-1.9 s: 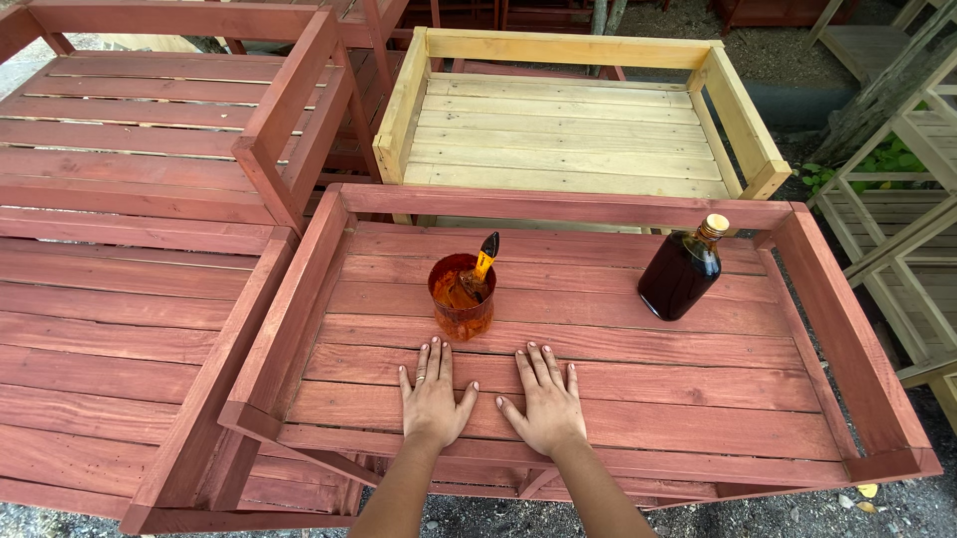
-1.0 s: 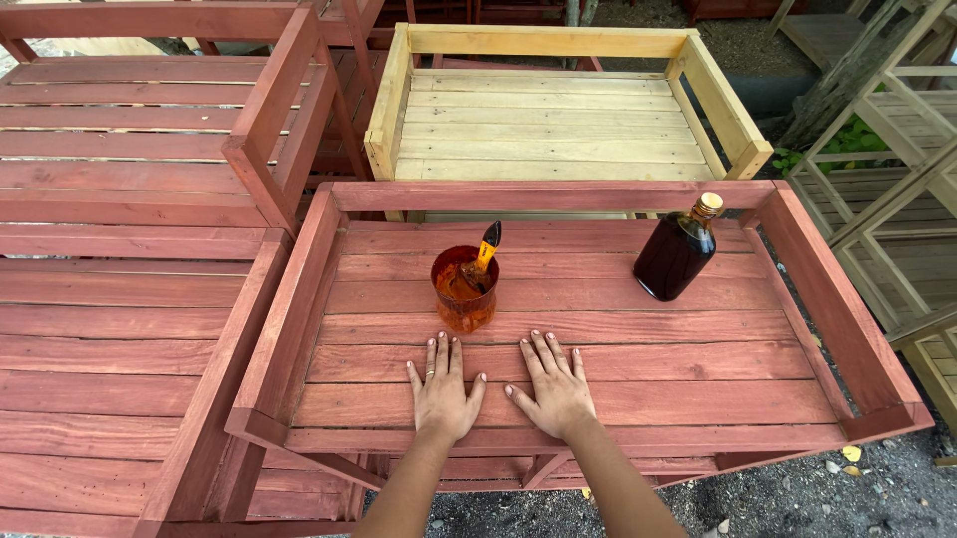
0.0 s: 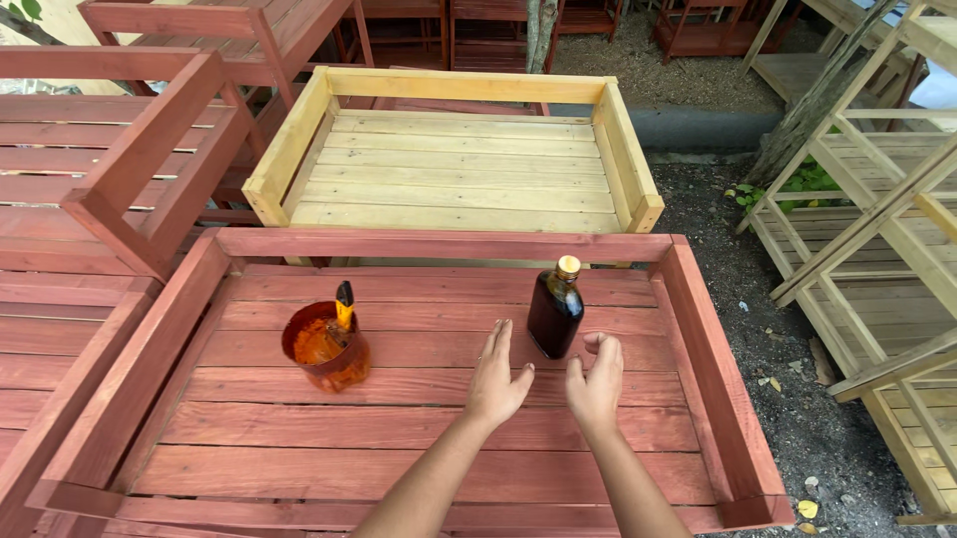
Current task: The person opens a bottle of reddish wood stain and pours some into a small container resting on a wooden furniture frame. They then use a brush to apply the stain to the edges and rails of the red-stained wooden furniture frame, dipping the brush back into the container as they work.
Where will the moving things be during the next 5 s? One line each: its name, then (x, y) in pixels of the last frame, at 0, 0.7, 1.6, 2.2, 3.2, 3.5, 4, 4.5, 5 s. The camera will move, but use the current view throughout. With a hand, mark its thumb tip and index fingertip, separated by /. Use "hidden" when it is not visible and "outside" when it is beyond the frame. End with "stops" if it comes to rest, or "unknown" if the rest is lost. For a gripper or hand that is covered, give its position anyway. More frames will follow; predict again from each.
glass varnish bottle with red label: (555, 312) (531, 319) (406, 397) (377, 350) (347, 370) (331, 360) stops
small gold bottle cap: (568, 266) (530, 253) hidden hidden hidden hidden hidden hidden hidden
left hand: (528, 367)/(504, 318) (547, 334)/(538, 308) (417, 405)/(406, 389) (363, 374)/(355, 348) (359, 385)/(352, 357) (351, 373)/(339, 343) stops
right hand: (576, 356)/(587, 337) (570, 290)/(560, 283) (424, 301)/(451, 326) (442, 307)/(437, 344) (288, 319)/(335, 305) (298, 334)/(300, 311) (298, 345)/(317, 322) (302, 353)/(315, 319) (298, 339)/(328, 323)

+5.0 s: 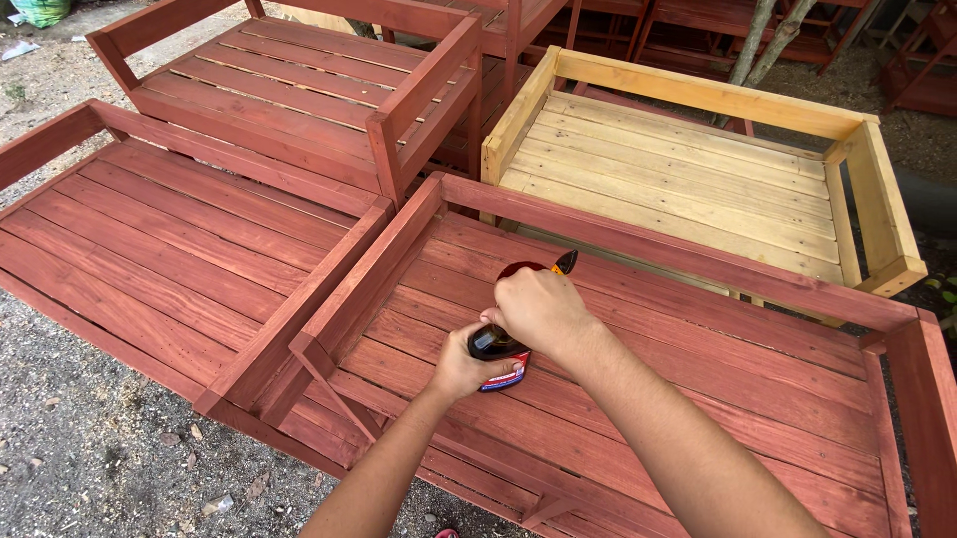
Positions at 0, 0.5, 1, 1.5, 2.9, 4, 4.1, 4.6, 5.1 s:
glass varnish bottle with red label: (498, 351) (499, 350) (463, 332) (450, 329) (451, 327) (469, 322) (469, 327) (478, 349) (469, 350)
small gold bottle cap: hidden hidden (565, 259) (563, 284) (550, 290) (550, 276) (539, 275) (490, 296) (467, 311)
left hand: (518, 366)/(510, 339) (525, 367)/(501, 329) (486, 346)/(468, 319) (460, 351)/(440, 320) (462, 351)/(438, 316) (494, 340)/(480, 307) (495, 347)/(486, 307) (501, 365)/(495, 328) (472, 359)/(472, 319)
right hand: (493, 323)/(523, 316) (487, 320)/(514, 310) (562, 273)/(560, 248) (561, 297)/(561, 275) (547, 299)/(546, 280) (553, 286)/(550, 268) (542, 283)/(537, 265) (500, 308)/(476, 300) (479, 313)/(463, 313)

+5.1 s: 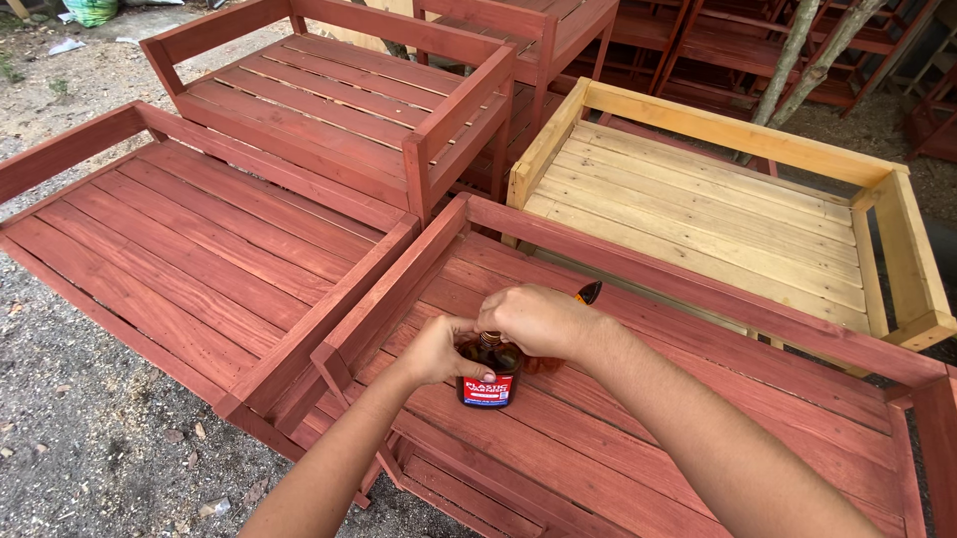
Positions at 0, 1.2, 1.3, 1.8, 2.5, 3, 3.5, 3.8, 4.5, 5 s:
glass varnish bottle with red label: (487, 371) (486, 373) (487, 372) (487, 374) (490, 371) (437, 242) (308, 226) (309, 251) stops
small gold bottle cap: (490, 333) hidden hidden (488, 332) (495, 331) (438, 172) (297, 176) (299, 207) stops
left hand: (490, 381)/(491, 340) (444, 318)/(479, 310) (485, 376)/(492, 331) (487, 378)/(491, 341) (489, 402)/(480, 363) (435, 263)/(423, 236) (317, 240)/(293, 224) (319, 263)/(294, 251) (341, 296)/(310, 261) (527, 375)/(522, 342)
right hand: (502, 336)/(486, 335) (483, 345)/(520, 334) (481, 347)/(496, 323) (498, 346)/(491, 327) (510, 382)/(516, 347) (458, 243)/(471, 222) (364, 238)/(370, 205) (358, 264)/(359, 241) (448, 282)/(443, 269) (582, 361)/(578, 349)

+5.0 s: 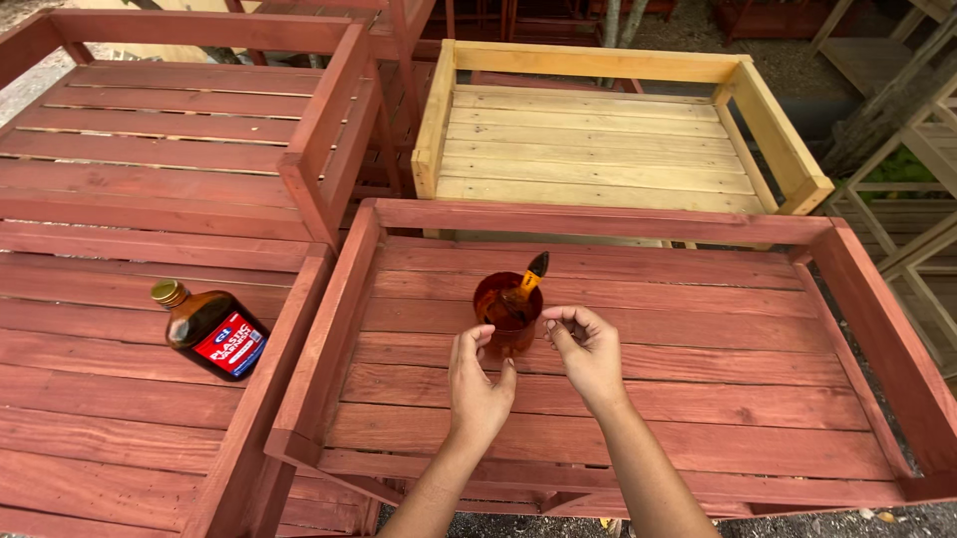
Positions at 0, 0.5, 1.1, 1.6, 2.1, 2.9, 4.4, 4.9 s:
stained amber plastic cup: (507, 315) (507, 315) (507, 315) (507, 315) (507, 315) (507, 315) (526, 442) (589, 456)
yellow-handled brush wrapped in cloth: (525, 288) (525, 288) (525, 288) (525, 288) (525, 288) (525, 288) (553, 415) (620, 444)
red-stained wooden shelf rack: (598, 359) (598, 359) (589, 347) (590, 345) (604, 367) (640, 449) (666, 489) (666, 489)
left hand: (507, 360)/(491, 330) (555, 431)/(534, 425) (544, 449)/(489, 459) (553, 424)/(515, 447) (575, 456)/(538, 471) outside (583, 466)/(511, 431) (644, 482)/(573, 435)
right hand: (553, 325)/(545, 316) (633, 407)/(641, 417) (694, 451)/(702, 476) (677, 431)/(658, 435) (698, 453)/(675, 457) outside (579, 440)/(573, 402) (666, 476)/(661, 450)

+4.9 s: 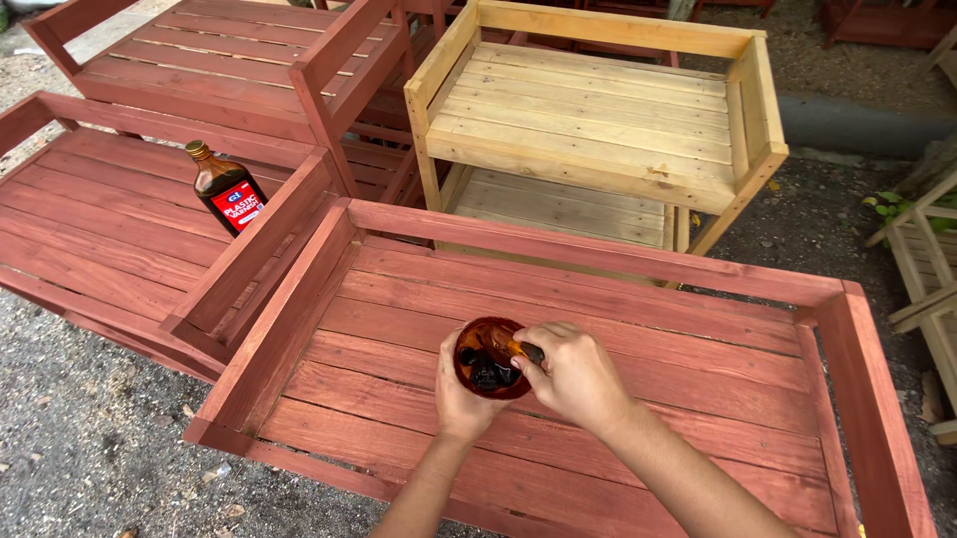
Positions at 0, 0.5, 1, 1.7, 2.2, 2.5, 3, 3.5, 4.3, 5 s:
stained amber plastic cup: (492, 360) (560, 404) (594, 443) (576, 424) (585, 448) (587, 450) (585, 442) (585, 427) stops
yellow-handled brush wrapped in cloth: (510, 347) (551, 411) (618, 435) (565, 423) (589, 454) (584, 463) (582, 443) (606, 430) (607, 455) (599, 446)
left hand: (523, 382)/(469, 330) (565, 444)/(528, 384) (604, 489)/(573, 405) (605, 479)/(569, 409) (604, 488)/(567, 405) (600, 490)/(568, 408) (596, 484)/(566, 406) (596, 486)/(574, 407) (599, 481)/(575, 406) (597, 478)/(576, 409)
right hand: (518, 359)/(521, 340) (549, 468)/(541, 447) (625, 445)/(630, 433) (586, 452)/(566, 429) (615, 491)/(599, 460) (602, 514)/(591, 486) (590, 478)/(582, 463) (616, 452)/(609, 428) (639, 529)/(618, 490) (616, 506)/(607, 483)

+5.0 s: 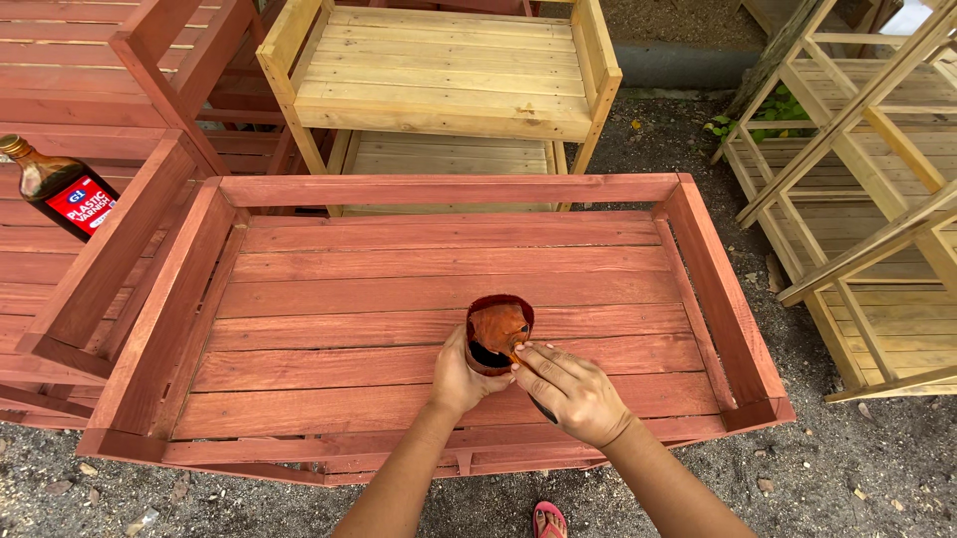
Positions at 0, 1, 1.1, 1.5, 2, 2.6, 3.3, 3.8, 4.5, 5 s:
stained amber plastic cup: (498, 335) (450, 346) (441, 352) (428, 375) (432, 368) (419, 352) (432, 348) (530, 318) (602, 332) (550, 331)
yellow-handled brush wrapped in cloth: (511, 345) (481, 318) (465, 324) (443, 349) (449, 348) (490, 330) (474, 340) (656, 308) (815, 362) (790, 320)
left hand: (518, 378)/(489, 326) (446, 386)/(418, 315) (436, 391)/(408, 321) (420, 412)/(396, 340) (421, 409)/(401, 333) (420, 397)/(382, 328) (426, 396)/(394, 328) (554, 369)/(507, 308) (639, 366)/(580, 334) (592, 359)/(526, 323)
right hand: (530, 382)/(519, 364) (490, 285)/(489, 292) (467, 294)/(468, 301) (438, 318)/(442, 327) (446, 316)/(453, 326) (503, 328)/(501, 322) (472, 343)/(469, 338) (680, 309)/(693, 301) (837, 356)/(830, 345) (803, 316)/(801, 309)

